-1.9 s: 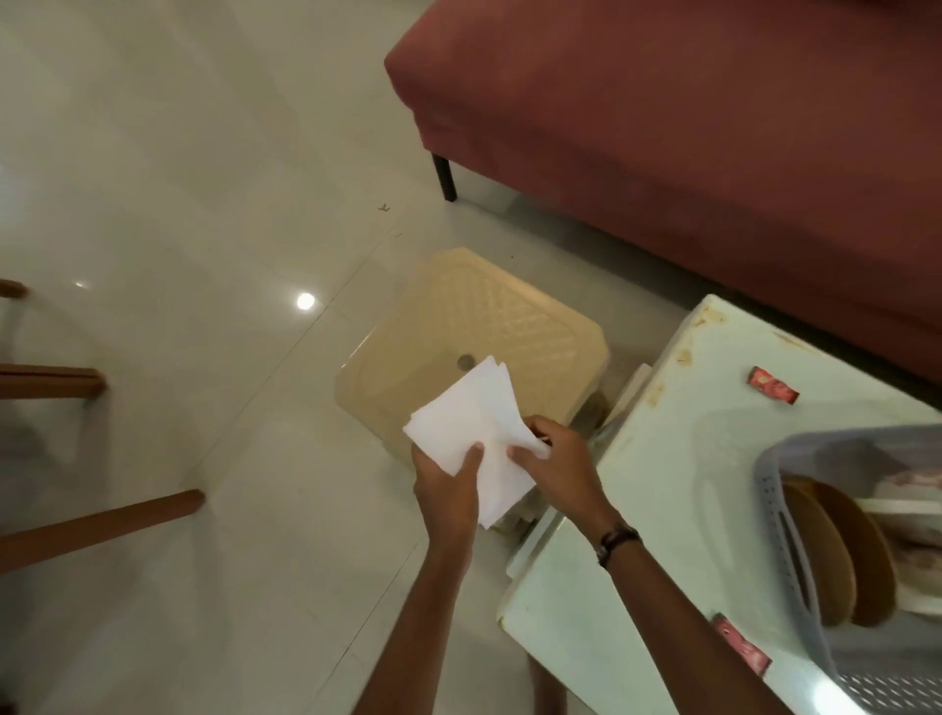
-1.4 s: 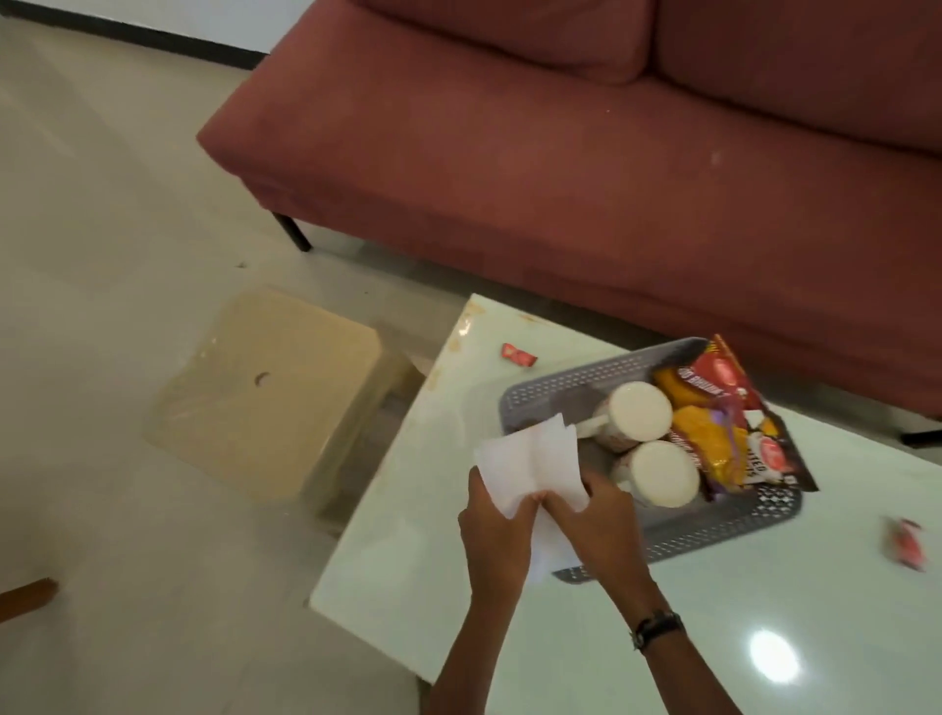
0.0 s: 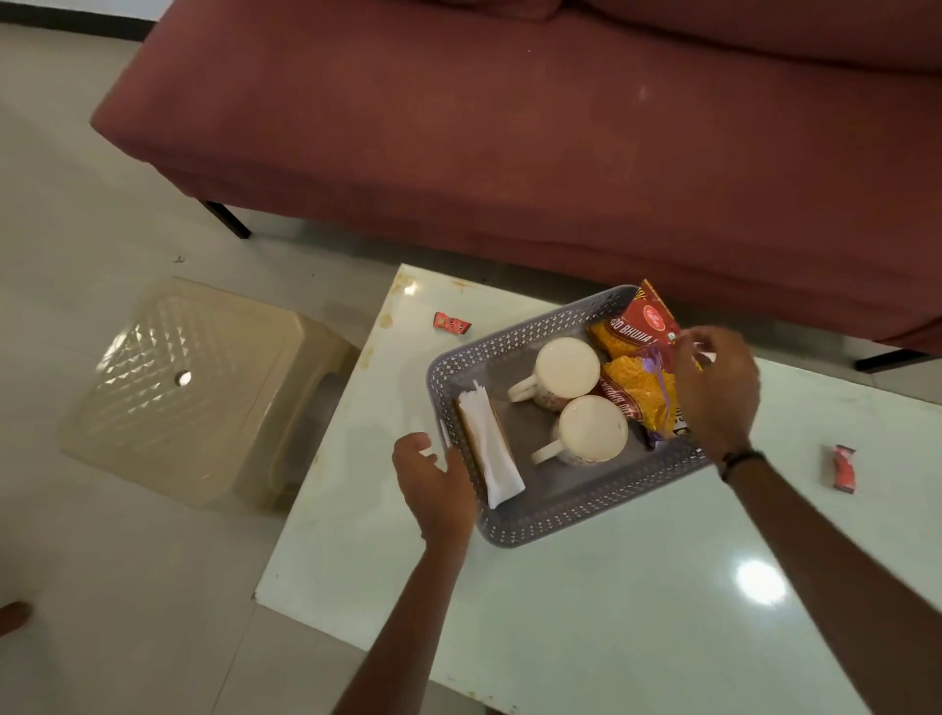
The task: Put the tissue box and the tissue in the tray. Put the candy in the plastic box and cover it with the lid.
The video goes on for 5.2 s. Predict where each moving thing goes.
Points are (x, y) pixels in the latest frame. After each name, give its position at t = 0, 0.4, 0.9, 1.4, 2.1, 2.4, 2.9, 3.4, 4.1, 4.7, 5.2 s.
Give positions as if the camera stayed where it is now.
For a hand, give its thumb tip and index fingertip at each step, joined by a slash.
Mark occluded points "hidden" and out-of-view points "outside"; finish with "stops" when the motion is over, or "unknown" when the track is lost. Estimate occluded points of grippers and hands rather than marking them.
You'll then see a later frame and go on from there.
gray perforated plastic tray: (567, 417) (575, 416) (606, 434) (674, 572) (687, 583) (692, 577) stops
left hand: (451, 447)/(430, 435) (454, 432)/(463, 435) (478, 423)/(487, 419) (549, 511)/(554, 511) (569, 526)/(560, 525) (642, 536)/(653, 540) (800, 691)/outside outside outside outside outside
right hand: (685, 337)/(685, 340) (688, 342)/(686, 363) (796, 407)/(774, 414) (912, 630)/(900, 633) (922, 656)/(890, 646) outside outside outside outside outside outside

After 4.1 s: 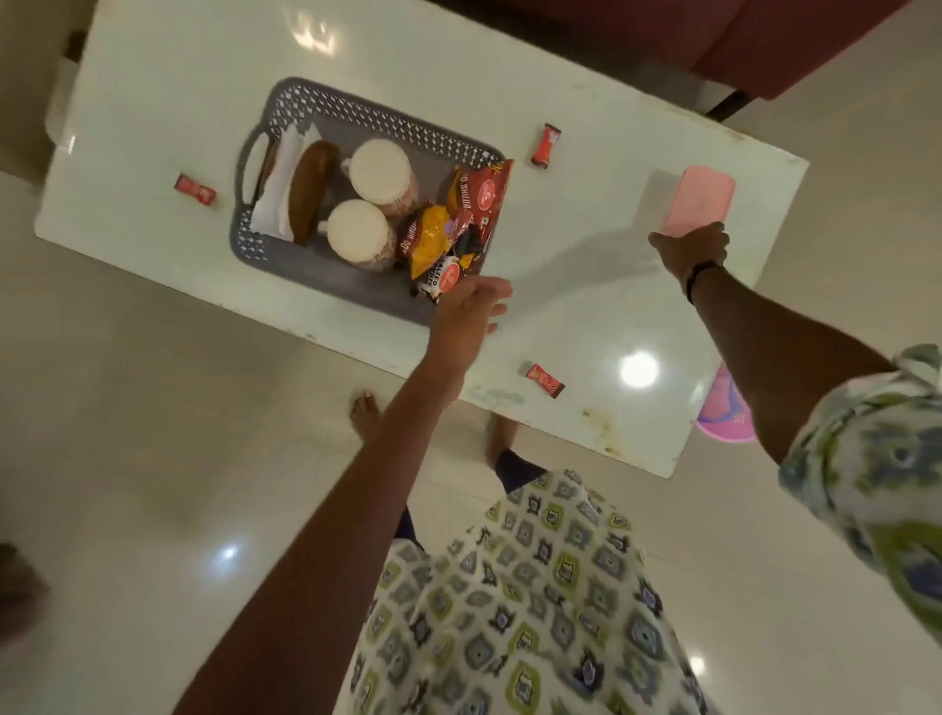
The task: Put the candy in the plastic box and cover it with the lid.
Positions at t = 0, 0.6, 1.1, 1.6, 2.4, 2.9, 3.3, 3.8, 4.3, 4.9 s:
pink plastic lid: (699, 202) (580, 285) (498, 326) (467, 347) (423, 354) (387, 374) (559, 337) (604, 284) (601, 302) (601, 302)
clear plastic box: (679, 211) (569, 304) (480, 366) (443, 384) (403, 390) (385, 405) (488, 381) (531, 309) (517, 299) (517, 299)
left hand: (503, 290)/(514, 291) (513, 306)/(510, 301) (453, 301)/(490, 294) (433, 322)/(444, 311) (384, 351)/(421, 308) (349, 363)/(405, 332) (463, 367)/(477, 365) (530, 300)/(513, 303) (546, 371)/(528, 355) (553, 376)/(548, 376)
right hand: (652, 233)/(721, 230) (556, 326)/(603, 289) (484, 365)/(531, 323) (431, 393)/(482, 344) (447, 315)/(458, 313) (421, 337)/(418, 347) (580, 335)/(584, 302) (617, 313)/(598, 273) (568, 219)/(555, 169) (545, 166)/(529, 130)

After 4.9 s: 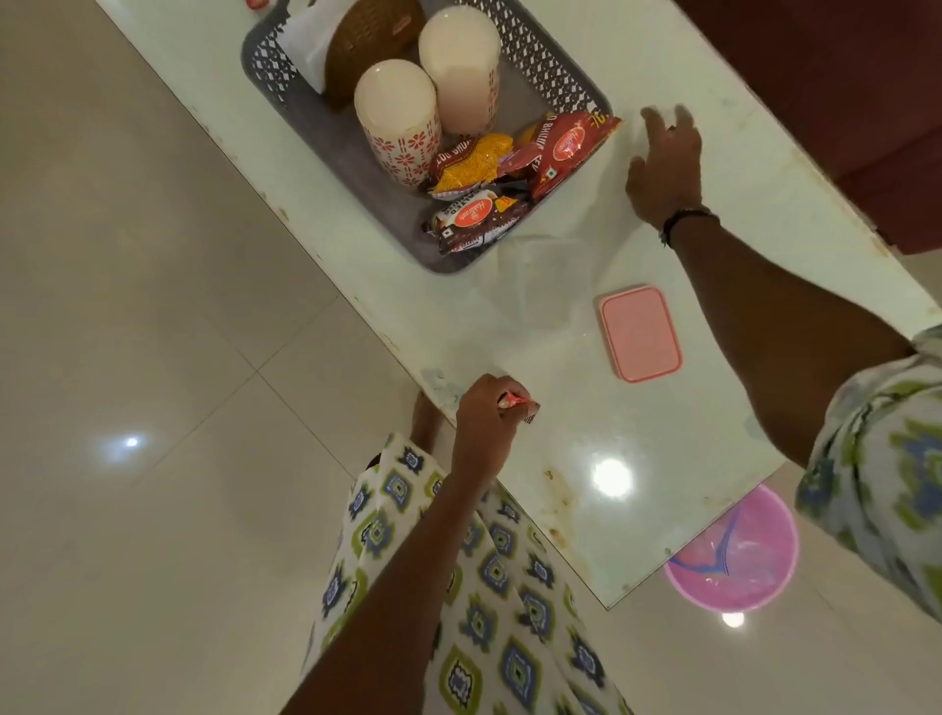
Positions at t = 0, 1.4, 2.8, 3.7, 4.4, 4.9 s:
white paper tissues: (315, 35) outside (335, 13) stops
pink plastic lid: (640, 333) (640, 333) (640, 333) (640, 333) (633, 315) (640, 242)
red wrapped candy: outside outside hidden (569, 220) (561, 261) (561, 261)
red wrapped candy: (256, 3) (256, 3) hidden (500, 269) (536, 272) (536, 272)
red wrapped candy: (515, 402) (553, 310) stops
left hand: (534, 407)/(527, 404) (221, 10)/outside outside (503, 241)/(508, 252) (542, 293)/(507, 278) (542, 291)/(513, 273)
right hand: (650, 163)/(653, 112) outside outside (570, 216)/(568, 212) (596, 347)/(658, 300) (600, 262)/(675, 250)

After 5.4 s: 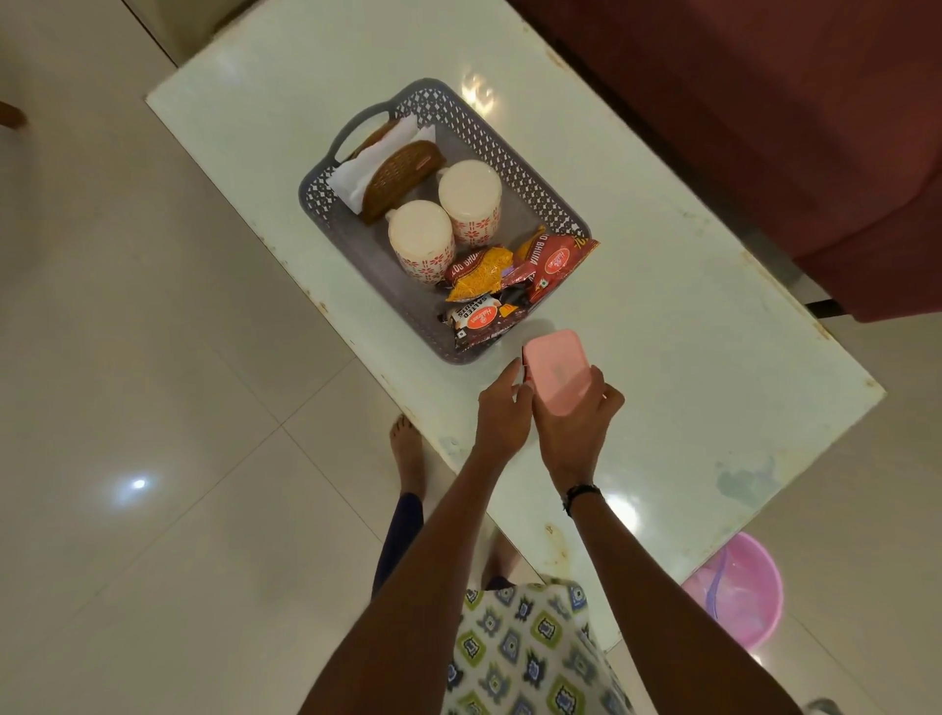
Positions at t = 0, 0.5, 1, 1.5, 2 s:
pink plastic lid: (558, 370) (547, 374) (547, 374) (549, 375) (551, 338)
clear plastic box: (533, 374) (541, 383) (541, 382) (542, 383) (545, 352)
left hand: (524, 376)/(521, 354) (514, 386)/(520, 376) (516, 396)/(517, 391) (514, 396)/(520, 389) (559, 401)/(529, 363)
right hand: (525, 390)/(586, 370) (580, 400)/(588, 378) (571, 398)/(573, 394) (578, 361)/(576, 353) (581, 349)/(584, 350)

